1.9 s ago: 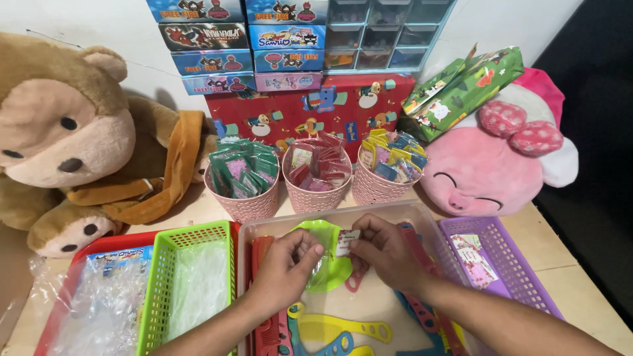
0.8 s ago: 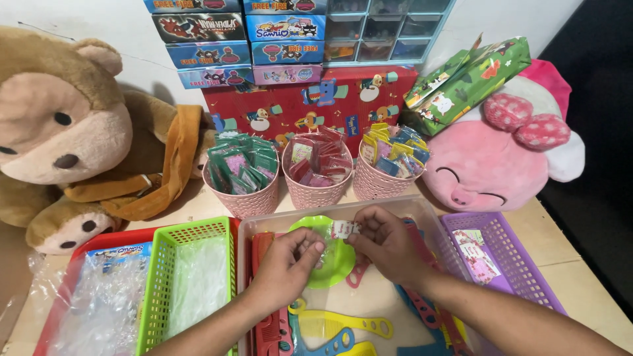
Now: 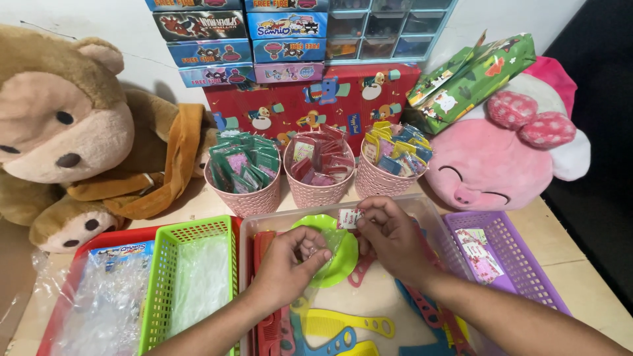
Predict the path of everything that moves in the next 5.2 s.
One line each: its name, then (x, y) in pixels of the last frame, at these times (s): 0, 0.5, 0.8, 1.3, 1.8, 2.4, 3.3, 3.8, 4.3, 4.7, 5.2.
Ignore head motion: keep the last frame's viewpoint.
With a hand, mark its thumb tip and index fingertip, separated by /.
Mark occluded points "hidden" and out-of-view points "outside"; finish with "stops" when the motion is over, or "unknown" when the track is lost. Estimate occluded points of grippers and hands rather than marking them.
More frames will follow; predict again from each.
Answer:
small floral label card: (349, 219) (345, 228) (344, 231) (337, 233) (335, 240) (332, 248) (335, 248) (333, 252) (334, 257) stops
clear plastic sleeve: (325, 252) (322, 256) (326, 256) (326, 255) (326, 256) (326, 257) (329, 257) (329, 259) stops
left hand: (330, 253)/(327, 251) (332, 255)/(328, 247) (332, 254)/(327, 256) (328, 246)/(332, 251) (327, 243)/(331, 252) (328, 245)/(331, 250) (332, 250)/(334, 255) (331, 249)/(334, 258) (335, 255)/(334, 267) (333, 251)/(334, 257) (333, 252)/(335, 255)
right hand: (359, 221)/(360, 209) (356, 225)/(352, 215) (356, 225)/(349, 211) (351, 230)/(349, 220) (349, 237)/(341, 226) (340, 254)/(340, 241) (347, 237)/(347, 239) (343, 241)/(342, 242) (339, 253)/(344, 249) (340, 250)/(345, 249) (340, 247)/(343, 244)

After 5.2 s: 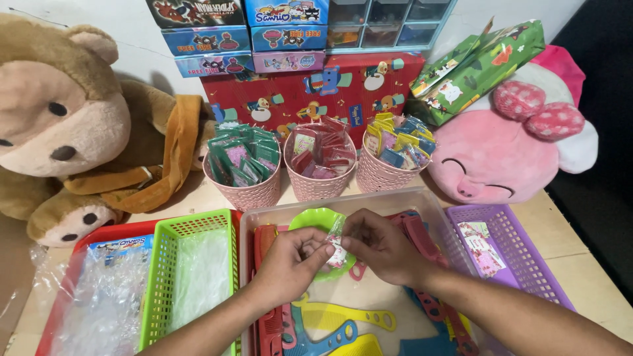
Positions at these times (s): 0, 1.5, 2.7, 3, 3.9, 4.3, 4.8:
small floral label card: (335, 253) (332, 244) (365, 235) (365, 238) (364, 241) (366, 239) (360, 222)
clear plastic sleeve: (332, 257) (331, 250) (361, 245) (362, 247) (361, 249) (362, 247) (358, 229)
bunch of pink plastic combs: (419, 238) (405, 254) (379, 267) (376, 271) (373, 260) (365, 266) (365, 266)
left hand: (335, 247)/(337, 249) (328, 237)/(331, 241) (361, 232)/(365, 233) (360, 232)/(363, 234) (359, 234)/(361, 235) (360, 233)/(364, 234) (355, 220)/(360, 219)
right hand: (342, 241)/(345, 238) (405, 250)/(413, 229) (379, 258)/(390, 219) (381, 253)/(380, 216) (376, 250)/(393, 223) (396, 243)/(396, 227) (413, 226)/(406, 199)

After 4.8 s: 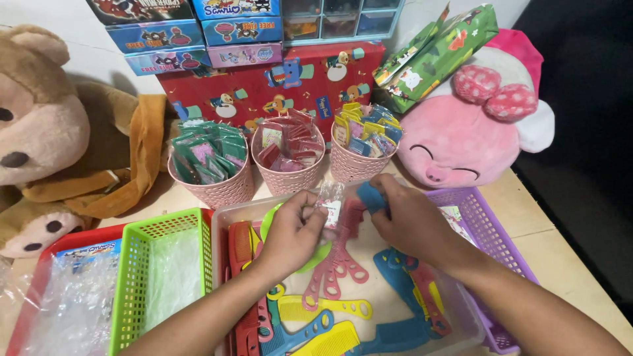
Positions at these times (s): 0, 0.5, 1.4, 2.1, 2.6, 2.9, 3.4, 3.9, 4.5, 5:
small floral label card: (329, 213) (305, 212) (297, 237) (287, 230) (302, 236) (296, 231) (294, 230) (295, 230) (299, 233) (298, 238)
clear plastic sleeve: (327, 221) (303, 220) (296, 239) (287, 235) (300, 241) (295, 237) (294, 236) (293, 237) (298, 239) (297, 243)
blue plastic comb: (379, 210) (347, 219) (329, 230) (323, 210) (334, 197) (335, 207) (329, 221) (326, 221) (326, 219) (325, 211)
left hand: (324, 211)/(329, 210) (295, 210)/(297, 212) (297, 228)/(300, 224) (283, 215)/(280, 217) (299, 229)/(296, 227) (294, 228)/(293, 226) (289, 226)/(292, 223) (288, 226)/(291, 223) (293, 231)/(296, 228) (302, 237)/(307, 236)
right hand: (381, 214)/(373, 188) (347, 210)/(339, 196) (325, 220)/(312, 207) (320, 244)/(321, 234) (338, 204)/(333, 209) (341, 208)/(339, 217) (331, 217)/(331, 228) (328, 218)/(330, 228) (332, 225)/(330, 225) (326, 220)/(325, 215)

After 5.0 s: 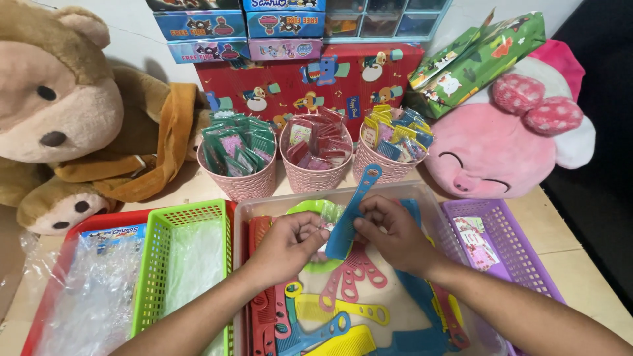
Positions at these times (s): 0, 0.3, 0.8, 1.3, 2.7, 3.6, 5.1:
blue plastic comb: (352, 213) (353, 213) (351, 213) (350, 210) (343, 225) (351, 219) (369, 219)
left hand: (327, 237)/(331, 236) (331, 244)/(333, 240) (328, 243)/(332, 238) (328, 241)/(331, 237) (321, 228)/(327, 226) (317, 231)/(323, 226) (317, 225)/(320, 223)
right hand: (353, 221)/(352, 217) (354, 222)/(355, 219) (355, 221)/(356, 224) (355, 221)/(354, 229) (352, 231)/(351, 223) (363, 224)/(371, 230) (360, 217)/(358, 214)

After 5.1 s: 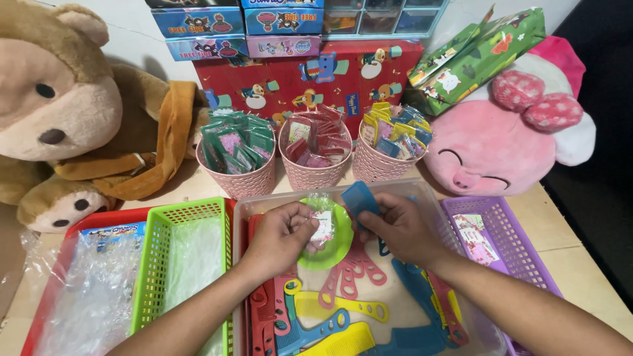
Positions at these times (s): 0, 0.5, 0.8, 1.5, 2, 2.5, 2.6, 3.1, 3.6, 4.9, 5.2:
small floral label card: (321, 228) (322, 229) (321, 230) (321, 230) (319, 233) (318, 230) (320, 230) (327, 232) (327, 235) (332, 237) (326, 234)
blue plastic comb: (369, 218) (363, 218) (366, 217) (361, 220) (356, 226) (350, 224) (351, 221) (354, 214) (351, 220) (370, 204) (385, 206)
left hand: (317, 224)/(319, 221) (316, 224)/(322, 221) (318, 226)/(322, 222) (314, 226)/(317, 223) (316, 224)/(319, 222) (309, 224)/(314, 221) (314, 222)/(319, 221) (317, 224)/(327, 219) (335, 217)/(336, 213) (334, 235)/(331, 221) (325, 221)/(326, 220)
right hand: (360, 216)/(357, 212) (355, 217)/(345, 211) (355, 217)/(359, 194) (350, 223)/(352, 194) (348, 240)/(345, 198) (348, 229)/(343, 202) (351, 223)/(348, 198) (355, 215)/(349, 198) (350, 219)/(340, 203) (360, 212)/(363, 219) (370, 214)/(379, 218)

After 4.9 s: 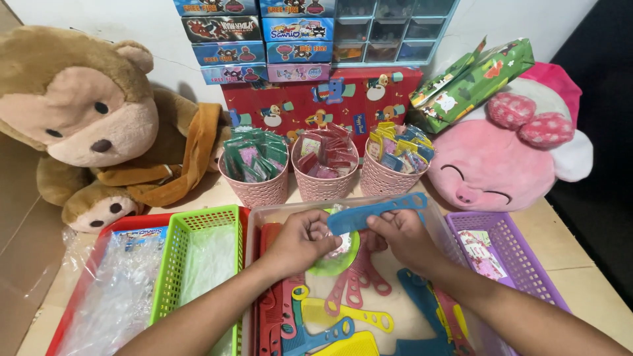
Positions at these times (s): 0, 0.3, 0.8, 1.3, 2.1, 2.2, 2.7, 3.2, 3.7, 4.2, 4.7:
small floral label card: (339, 243) (334, 240) (336, 239) (338, 238) (334, 234) (335, 233) (335, 234) (333, 236) (330, 234) (333, 226) (331, 231)
blue plastic comb: (376, 213) (389, 214) (359, 214) (357, 216) (352, 224) (354, 222) (349, 222) stops
left hand: (341, 241)/(339, 229) (333, 228)/(335, 227) (337, 230)/(335, 230) (340, 233)/(339, 230) (333, 226)/(332, 225) (334, 225)/(333, 225) (329, 227)/(332, 224) (328, 229)/(329, 226) (329, 229)/(331, 223) (328, 220)/(329, 221) (326, 225)/(330, 224)
right hand: (366, 220)/(369, 227) (375, 222)/(384, 226) (365, 229)/(363, 216) (363, 228)/(357, 218) (361, 229)/(356, 224) (365, 226)/(356, 225) (362, 225)/(351, 211) (351, 246)/(348, 213) (350, 243)/(348, 215) (350, 243)/(347, 215) (366, 229)/(352, 225)

